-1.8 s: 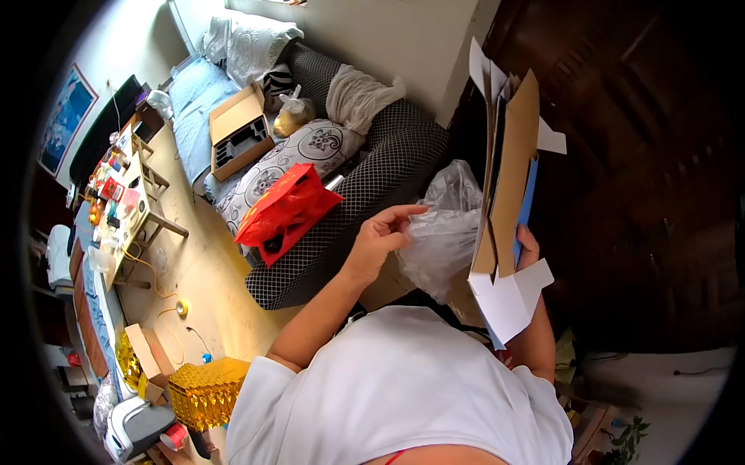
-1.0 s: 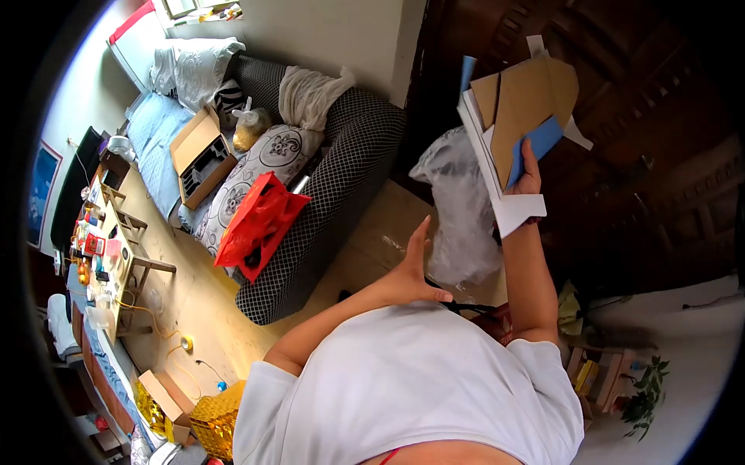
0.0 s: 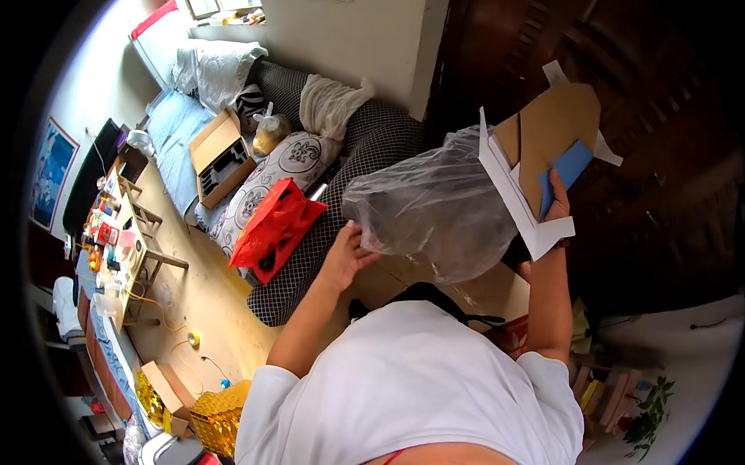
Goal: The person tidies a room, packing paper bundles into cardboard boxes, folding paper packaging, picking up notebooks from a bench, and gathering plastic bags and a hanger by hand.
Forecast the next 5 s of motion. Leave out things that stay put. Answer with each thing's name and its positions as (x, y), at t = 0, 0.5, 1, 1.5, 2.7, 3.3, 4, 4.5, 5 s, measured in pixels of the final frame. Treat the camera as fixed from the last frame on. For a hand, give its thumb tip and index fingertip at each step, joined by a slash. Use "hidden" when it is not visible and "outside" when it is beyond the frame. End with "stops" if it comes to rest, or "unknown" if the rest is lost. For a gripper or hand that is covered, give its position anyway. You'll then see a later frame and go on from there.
bundle of flattened cardboard packaging: (542, 157) (531, 174) (530, 200) (517, 204) (472, 238) (494, 233) (471, 223) (360, 283) (363, 290)
clear plastic bag: (431, 209) (412, 202) (436, 207) (422, 241) (404, 159) (461, 178) (509, 242) (412, 275) (388, 285)
left hand: (354, 224)/(367, 226) (318, 192)/(328, 189) (423, 179)/(430, 168) (461, 168)/(487, 157) (422, 93)/(428, 56) (451, 227)/(480, 191) (473, 292)/(499, 281) (416, 266)/(427, 258) (332, 313)/(324, 298)
right hand: (554, 170)/(540, 159) (540, 192)/(543, 179) (543, 223)/(547, 209) (527, 227)/(530, 213) (502, 262)/(471, 257) (511, 226)/(506, 232) (483, 215)/(488, 216) (489, 259)/(505, 245) (455, 249)/(454, 247)

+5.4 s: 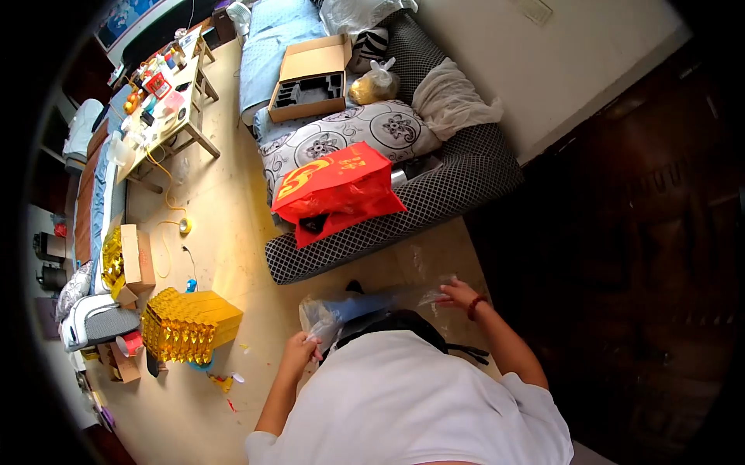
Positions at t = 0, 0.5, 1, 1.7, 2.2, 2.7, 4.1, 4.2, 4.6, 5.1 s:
bundle of flattened cardboard packaging: (353, 308) (326, 300) (298, 331) (311, 371) (292, 356) (313, 352) (318, 356) (321, 350) (297, 338) (297, 242)
clear plastic bag: (372, 306) (349, 292) (328, 309) (294, 332) (284, 346) (286, 351) (309, 345) (313, 342) (287, 327) (268, 203)
left hand: (315, 339)/(318, 341) (290, 319)/(295, 325) (272, 347)/(279, 345) (244, 443)/(231, 422) (257, 413)/(237, 399) (281, 365)/(239, 354) (278, 379)/(280, 376) (279, 382)/(281, 379) (319, 376)/(240, 366) (300, 342)/(283, 324)
right hand: (443, 284)/(446, 281) (414, 270)/(415, 251) (409, 244)/(404, 234) (291, 268)/(279, 248) (263, 334)/(248, 348) (265, 374)/(268, 369) (295, 368)/(276, 373) (295, 362)/(286, 368) (219, 381)/(230, 380) (307, 20)/(288, 53)

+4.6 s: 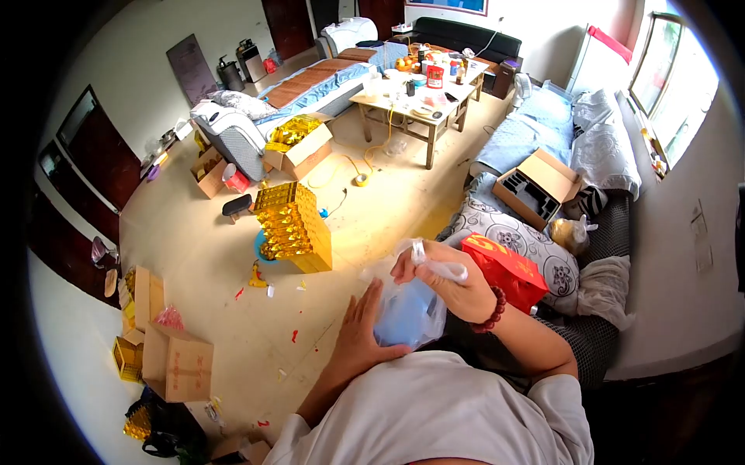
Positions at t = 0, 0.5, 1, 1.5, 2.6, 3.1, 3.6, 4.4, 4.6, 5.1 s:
bundle of flattened cardboard packaging: (405, 316) (497, 270) (603, 331) (587, 335) (602, 366) (599, 352) (599, 352) (599, 352) (599, 352) hidden
clear plastic bag: (407, 305) (506, 237) (611, 321) (595, 342) (603, 360) (601, 352) (601, 352) (601, 352) (601, 352) hidden
left hand: (408, 345)/(380, 283) (423, 317)/(430, 297) (435, 318)/(440, 312) (466, 323)/(469, 317) (441, 326)/(443, 321) (312, 283)/(315, 279) (307, 219)/(311, 217) (360, 138)/(362, 139) (364, 121)/(366, 123) (437, 76)/(439, 77)
right hand: (417, 268)/(412, 276) (614, 189)/(598, 193) (671, 317)/(666, 313) (639, 386)/(633, 385) (599, 309)/(615, 298) (445, 292)/(438, 272) (434, 293)/(430, 273) (429, 266)/(435, 261) (434, 250)/(440, 255) (463, 175)/(464, 181)

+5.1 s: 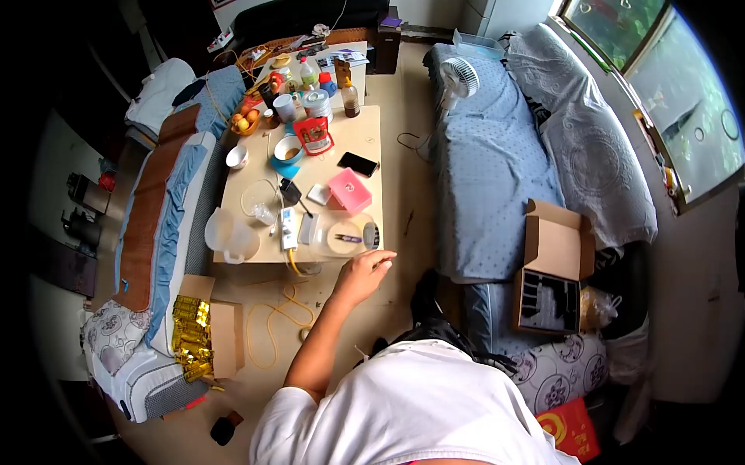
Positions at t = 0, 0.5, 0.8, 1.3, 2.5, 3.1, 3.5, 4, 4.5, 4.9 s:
left hand: (389, 264)/(391, 255) (383, 162)/(384, 160) (349, 143)/(350, 142) (377, 64)/(379, 65) (384, 28)/(387, 31) (362, 24)/(364, 26) (357, 23)/(358, 24) (351, 24)/(348, 28) (321, 36)/(320, 39) (314, 41)/(311, 52)
right hand: (498, 384)/(498, 382) (533, 252)/(532, 251) (516, 164)/(513, 162) (480, 108)/(478, 109) (474, 82)/(474, 84) (468, 61)/(470, 66) (440, 29)/(441, 32) (411, 20)/(412, 21) (392, 29)/(407, 29) (386, 30)/(400, 28)

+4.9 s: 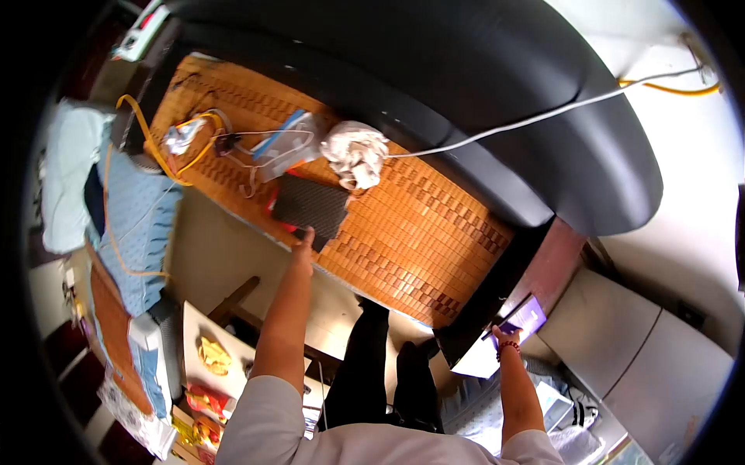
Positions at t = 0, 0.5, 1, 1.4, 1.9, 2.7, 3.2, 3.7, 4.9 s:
purple notebook: (518, 323) (523, 321) (523, 321) (523, 324) (526, 333) (527, 351) (520, 351) (528, 361) (519, 332)
stack of brown checkered and red books: (310, 208) (307, 206) (315, 201) (350, 262) (478, 345) (487, 333) (526, 323) (530, 346) (504, 313)
left hand: (311, 226)/(300, 237) (305, 214)/(295, 233) (308, 208)/(309, 213) (341, 272)/(324, 260) (459, 355)/(462, 336) (490, 331)/(478, 321) (511, 355)/(502, 332) (523, 350)/(523, 326) (513, 342)/(489, 326)
right hand: (491, 328)/(520, 330) (489, 329)/(521, 331) (490, 328)/(523, 329) (490, 327)/(524, 330) (524, 340)/(537, 340) (535, 348)/(542, 338) (525, 353)/(529, 332) (528, 349)/(537, 334) (525, 351)/(522, 335)

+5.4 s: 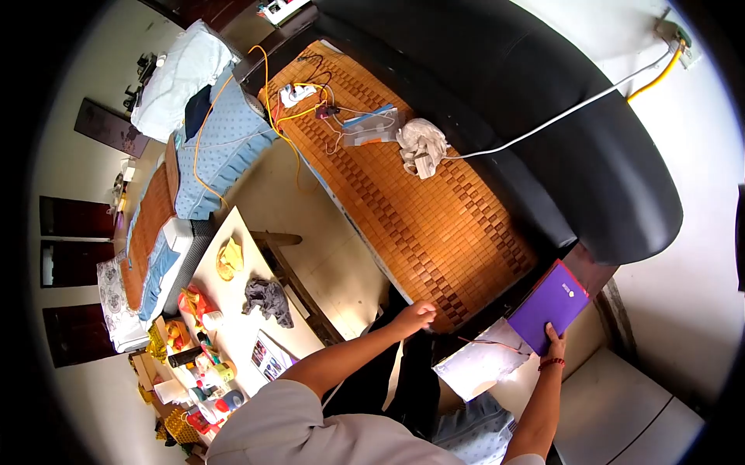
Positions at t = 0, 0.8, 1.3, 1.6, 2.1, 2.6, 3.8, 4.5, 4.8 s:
clear zip pouch with blue strip: (372, 127) (372, 127) (372, 127) (372, 127) (372, 127) (372, 127) (365, 161) (387, 240) (370, 240)
dark red corded mouse: (327, 112) (327, 112) (327, 112) (327, 112) (327, 112) (327, 112) (327, 112) (355, 169) (357, 170)
left hand: (435, 313)/(434, 312) (313, 353)/(314, 349) (311, 351)/(312, 350) (287, 283)/(289, 282) (245, 246)/(249, 243) (277, 270)/(285, 273) (278, 247)/(287, 249) (338, 180)/(336, 163) (357, 188)/(365, 171)
right hand: (549, 324)/(555, 317) (538, 333)/(566, 329) (519, 343)/(537, 327) (506, 335)/(514, 329) (377, 194)/(383, 182) (379, 163)/(383, 151) (351, 145)/(352, 137) (376, 219)/(383, 217) (363, 219)/(369, 221)

